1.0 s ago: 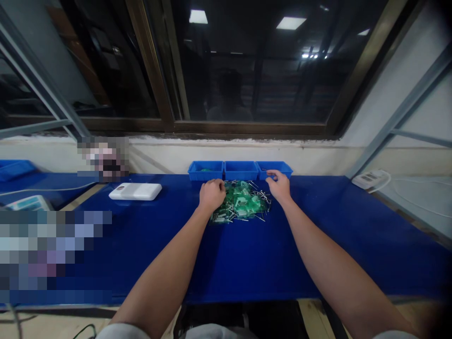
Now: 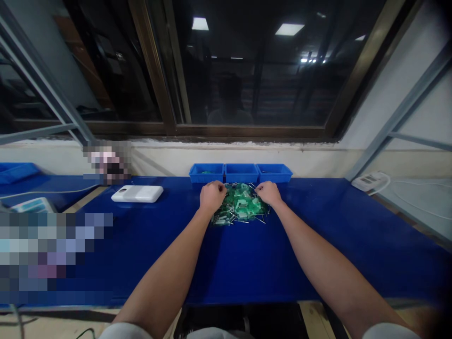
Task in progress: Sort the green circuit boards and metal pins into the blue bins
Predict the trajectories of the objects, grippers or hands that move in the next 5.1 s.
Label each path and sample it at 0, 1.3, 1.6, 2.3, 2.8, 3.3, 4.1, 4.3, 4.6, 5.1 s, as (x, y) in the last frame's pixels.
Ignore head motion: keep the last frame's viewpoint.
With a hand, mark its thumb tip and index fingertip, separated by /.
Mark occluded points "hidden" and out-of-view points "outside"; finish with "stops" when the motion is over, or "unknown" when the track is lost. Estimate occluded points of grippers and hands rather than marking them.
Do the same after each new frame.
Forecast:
thin metal pin: hidden (243, 187) (242, 189) (249, 187) (254, 186) (256, 184) (259, 180) (258, 178) (260, 173) (263, 169)
left hand: (223, 188)/(224, 189) (235, 191)/(236, 191) (234, 191)/(235, 192) (234, 190)/(237, 192) (231, 189)/(235, 187) (223, 186)/(227, 188) (225, 186)/(228, 187) (225, 187)/(227, 189) (222, 186)/(224, 189) (223, 187)/(223, 191)
right hand: (257, 190)/(255, 192) (246, 190)/(244, 192) (245, 191)/(244, 193) (250, 186)/(251, 194) (257, 184)/(255, 190) (260, 183)/(257, 185) (261, 183)/(258, 183) (261, 183)/(259, 181) (262, 182)/(260, 176) (262, 183)/(262, 172)

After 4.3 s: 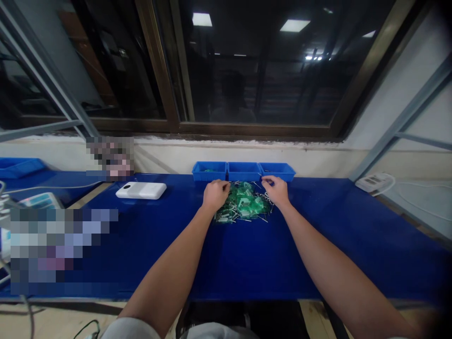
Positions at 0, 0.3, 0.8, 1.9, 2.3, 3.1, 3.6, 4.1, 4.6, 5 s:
thin metal pin: (261, 177) (263, 172) (267, 168) (270, 167) (270, 167) hidden hidden hidden hidden hidden
thin metal pin: hidden hidden hidden hidden hidden hidden (258, 187) (253, 187) (243, 186) (256, 177)
left hand: (228, 185)/(230, 187) (225, 184)/(227, 187) (226, 185)/(226, 189) (222, 187)/(225, 186) (220, 187)/(225, 185) (223, 186)/(225, 183) (223, 186)/(226, 184) (238, 188)/(239, 182) (236, 187)/(238, 188) (226, 183)/(225, 175)
right hand: (264, 181)/(262, 179) (265, 181)/(263, 175) (265, 182)/(265, 171) (263, 187)/(269, 170) (262, 187)/(269, 170) (268, 180)/(266, 176) (261, 188)/(260, 189) (256, 187)/(255, 191) (247, 188)/(246, 189) (261, 185)/(257, 181)

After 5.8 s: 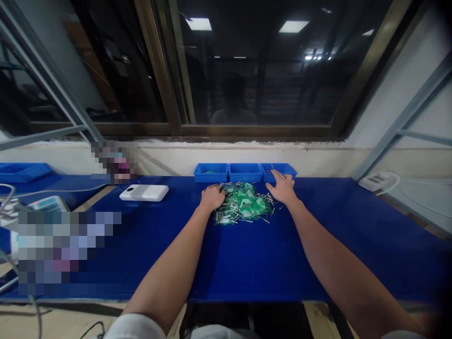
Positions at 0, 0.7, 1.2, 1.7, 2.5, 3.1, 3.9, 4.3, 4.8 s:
thin metal pin: hidden hidden hidden hidden (248, 187) (256, 185) (272, 170) hidden hidden
left hand: (223, 190)/(224, 187) (224, 191)/(224, 189) (225, 190)/(223, 185) (225, 189)/(223, 185) (246, 192)/(245, 197) (241, 190)/(243, 184) (221, 187)/(223, 186) (216, 182)/(217, 190) (227, 187)/(226, 190)
right hand: (268, 184)/(271, 170) (266, 181)/(271, 165) (274, 188)/(274, 190) (269, 192)/(268, 194) (250, 187)/(253, 189) (259, 184)/(256, 187) (277, 181)/(277, 169) (264, 193)/(265, 190) (261, 194)/(261, 196)

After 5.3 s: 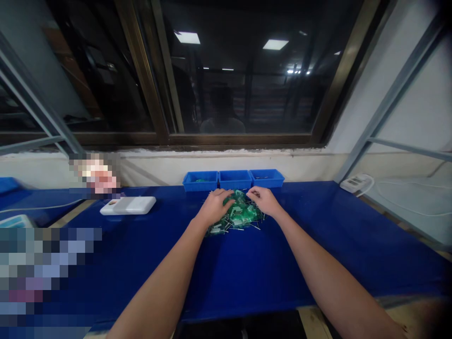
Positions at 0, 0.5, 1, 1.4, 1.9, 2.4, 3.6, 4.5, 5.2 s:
thin metal pin: (246, 194) (238, 198) (244, 194) (259, 178) hidden hidden hidden hidden hidden
thin metal pin: hidden hidden hidden hidden hidden hidden (242, 192) (242, 195) (262, 176)
left hand: (233, 199)/(234, 192) (234, 198)/(237, 198) (234, 198)/(234, 191) (207, 188)/(207, 184) (214, 191)/(210, 186) (218, 194)/(215, 188) (234, 200)/(236, 192) (232, 198)/(234, 200) (219, 193)/(218, 188)
right hand: (247, 194)/(247, 196) (239, 201)/(242, 198) (246, 195)/(244, 196) (261, 188)/(260, 180) (262, 191)/(261, 183) (252, 199)/(252, 201) (244, 192)/(247, 201) (243, 195)/(243, 195) (263, 187)/(262, 177)

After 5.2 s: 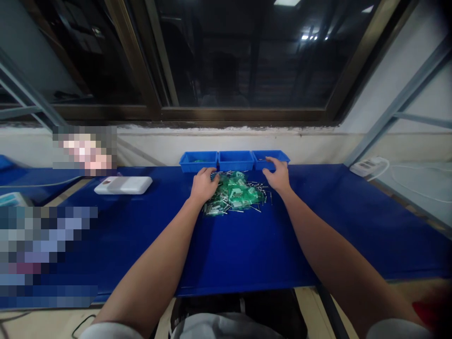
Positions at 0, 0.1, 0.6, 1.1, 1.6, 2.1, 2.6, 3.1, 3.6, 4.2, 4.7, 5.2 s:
left hand: (217, 175)/(217, 170) (215, 176)/(215, 171) (218, 177)/(217, 172) (224, 180)/(220, 174) (223, 178)/(219, 173) (227, 178)/(226, 174) (225, 178)/(225, 174) (220, 177)/(220, 173) (219, 179)/(214, 171) (232, 180)/(221, 171) (231, 179)/(223, 175) (220, 172)/(219, 170)
right hand: (265, 169)/(265, 159) (264, 169)/(265, 158) (261, 173)/(258, 167) (251, 184)/(251, 185) (252, 180)/(252, 183) (251, 182)/(249, 183) (252, 181)/(253, 184) (253, 185)/(252, 185) (254, 178)/(253, 184) (254, 171)/(257, 181) (254, 177)/(252, 179) (254, 178)/(251, 177)

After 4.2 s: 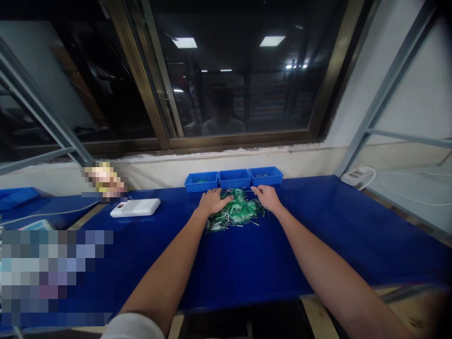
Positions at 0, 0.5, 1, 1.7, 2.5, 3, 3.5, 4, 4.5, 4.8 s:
thin metal pin: hidden hidden hidden hidden hidden hidden hidden (255, 185) (239, 193) (239, 195)
left hand: (232, 197)/(222, 189) (232, 196)/(225, 192) (222, 190)/(221, 189) (232, 196)/(234, 195) (211, 193)/(212, 194) (212, 193)/(212, 196) (213, 194)/(214, 195) (217, 194)/(218, 193) (239, 200)/(240, 197) (235, 197)/(235, 198)
right hand: (252, 188)/(256, 196) (252, 193)/(251, 194) (252, 194)/(250, 193) (246, 196)/(244, 195) (261, 188)/(262, 176) (260, 194)/(258, 194) (259, 196)/(265, 197) (256, 188)/(257, 191) (240, 195)/(241, 197) (240, 196)/(242, 197)

